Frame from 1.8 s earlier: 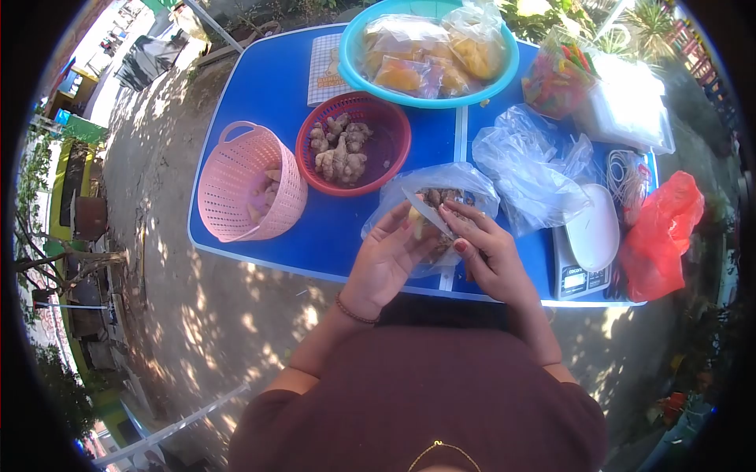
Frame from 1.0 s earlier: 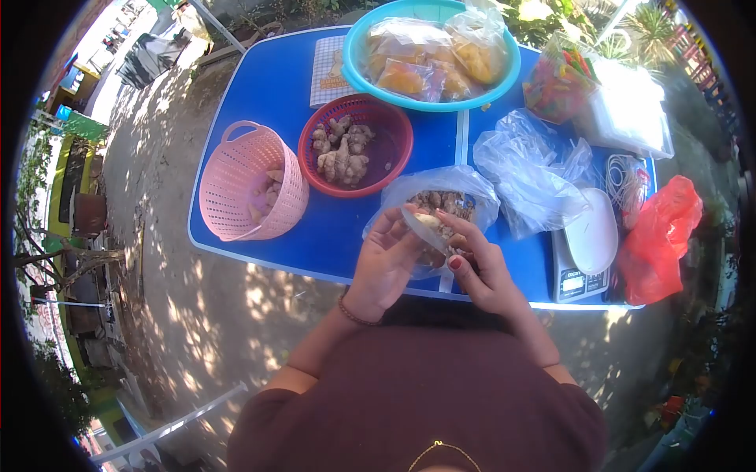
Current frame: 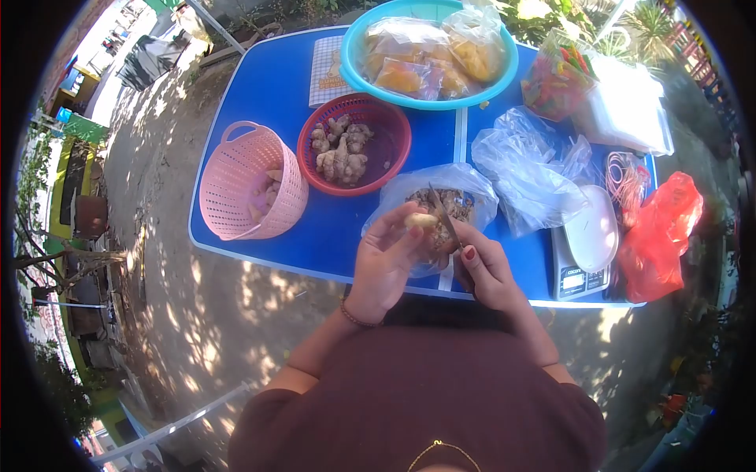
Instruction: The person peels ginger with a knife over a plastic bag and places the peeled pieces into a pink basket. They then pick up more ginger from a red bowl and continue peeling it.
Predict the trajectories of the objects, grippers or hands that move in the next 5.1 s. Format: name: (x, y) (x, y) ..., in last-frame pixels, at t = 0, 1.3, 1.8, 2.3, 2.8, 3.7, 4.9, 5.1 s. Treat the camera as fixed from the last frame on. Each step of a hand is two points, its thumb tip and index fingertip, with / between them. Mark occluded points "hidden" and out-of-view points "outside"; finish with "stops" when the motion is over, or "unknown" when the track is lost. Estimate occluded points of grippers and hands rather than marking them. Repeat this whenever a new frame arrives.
kitchen knife: (450, 230) (439, 238) (467, 224) (465, 216) (311, 174) (366, 141) (465, 205) (444, 222)
small pale peeled ginger piece: (421, 222) (432, 224) (431, 231) (423, 232) (290, 209) hidden hidden hidden
left hand: (415, 230)/(417, 208) (429, 247)/(423, 217) (427, 249)/(421, 219) (402, 244)/(382, 198) (285, 221)/(260, 194) (327, 197)/(327, 176) (425, 215)/(423, 200) (423, 225)/(422, 204)
right hand: (462, 250)/(443, 216) (452, 252)/(445, 203) (468, 239)/(446, 218) (444, 229)/(436, 223) (310, 212)/(304, 198) (380, 177)/(383, 156) (459, 225)/(449, 202) (457, 238)/(445, 205)

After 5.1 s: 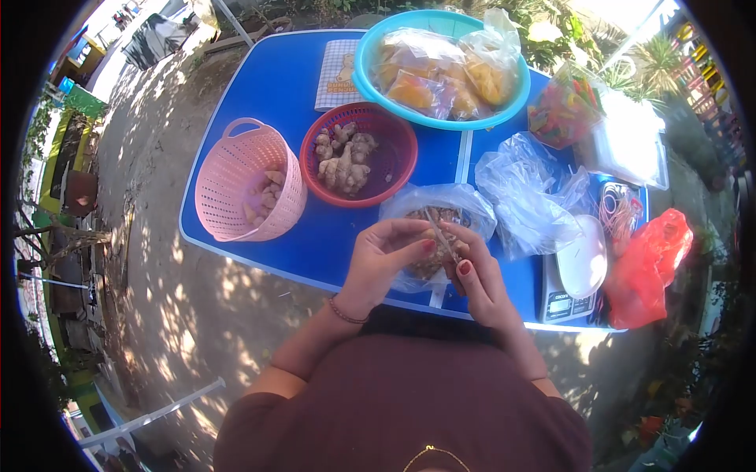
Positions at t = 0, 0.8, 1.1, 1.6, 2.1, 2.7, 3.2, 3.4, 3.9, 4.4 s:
kitchen knife: (446, 245) (453, 245) (446, 257) (433, 263) (447, 262) (435, 264) (438, 260) (434, 262) (430, 260) (433, 266)
left hand: (425, 246)/(426, 224) (425, 256)/(430, 237) (415, 248)/(425, 225) (416, 255)/(424, 232) (420, 252)/(430, 233) (419, 256)/(428, 238) (420, 255)/(429, 231) (419, 256)/(427, 233) (418, 258)/(427, 241) (420, 262)/(426, 242)
right hand: (459, 262)/(448, 228) (469, 254)/(441, 241) (456, 271)/(446, 236) (445, 276)/(441, 241) (456, 274)/(446, 242) (444, 279)/(442, 251) (451, 277)/(444, 242) (446, 279)/(447, 239) stops

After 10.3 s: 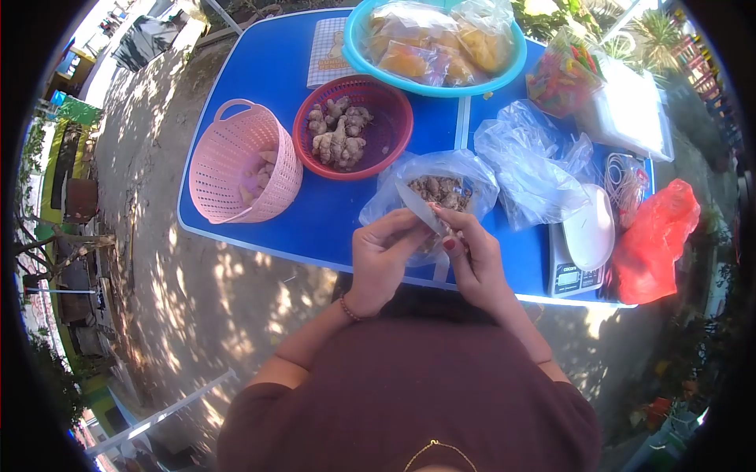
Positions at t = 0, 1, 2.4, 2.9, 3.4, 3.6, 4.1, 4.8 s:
kitchen knife: (435, 227) (449, 230) (428, 230) (441, 228) (431, 236) (427, 232) (436, 235) (444, 222)

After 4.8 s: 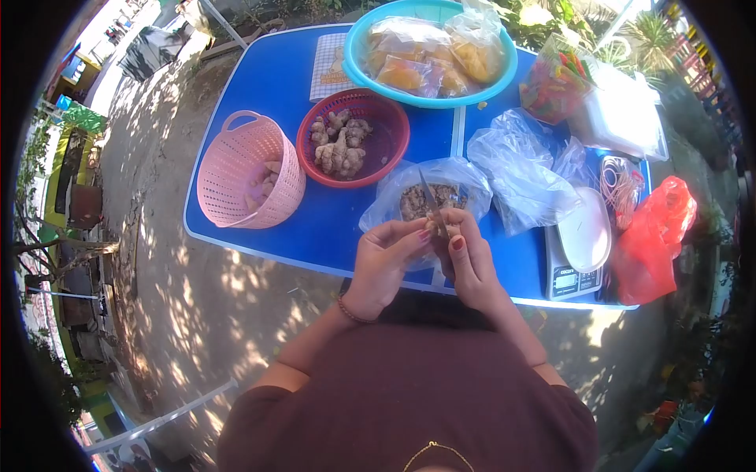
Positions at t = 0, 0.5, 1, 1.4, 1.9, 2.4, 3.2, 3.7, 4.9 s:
kitchen knife: (438, 224) (424, 231) (426, 225) (431, 226) (439, 220) (429, 230) (428, 226) (434, 227) (426, 230)
right hand: (448, 241)/(439, 220) (430, 242)/(439, 212) (438, 233)/(441, 214) (444, 233)/(442, 210) (445, 228)/(440, 212) (441, 237)/(445, 214) (443, 236)/(439, 210) (443, 236)/(438, 208) (436, 243)/(435, 210)

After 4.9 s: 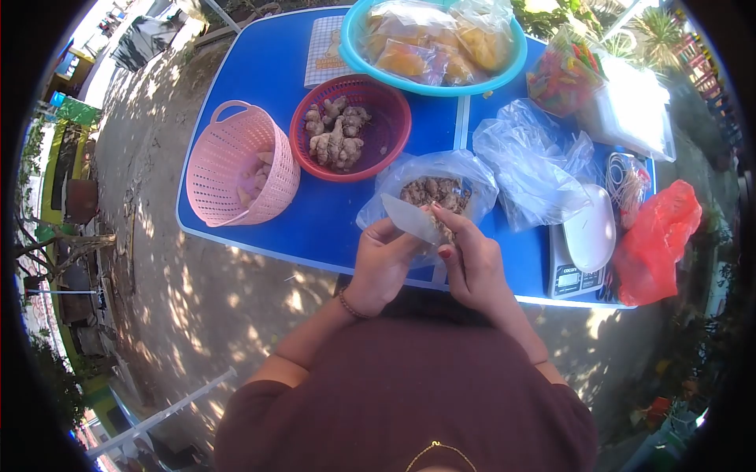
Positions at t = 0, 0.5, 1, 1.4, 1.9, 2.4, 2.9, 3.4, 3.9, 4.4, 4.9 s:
kitchen knife: (429, 231) (433, 230) (434, 233) (430, 234) (449, 218) (432, 234) (446, 221) (432, 228) (441, 228) (428, 237) (431, 234)
right hand: (439, 246)/(439, 210) (441, 243)/(440, 209) (447, 246)/(446, 217) (442, 248)/(441, 216) (459, 235)/(446, 198) (443, 248)/(437, 207) (453, 240)/(434, 218) (444, 241)/(436, 213) (453, 242)/(441, 207) (441, 251)/(437, 213) (444, 248)/(438, 213)

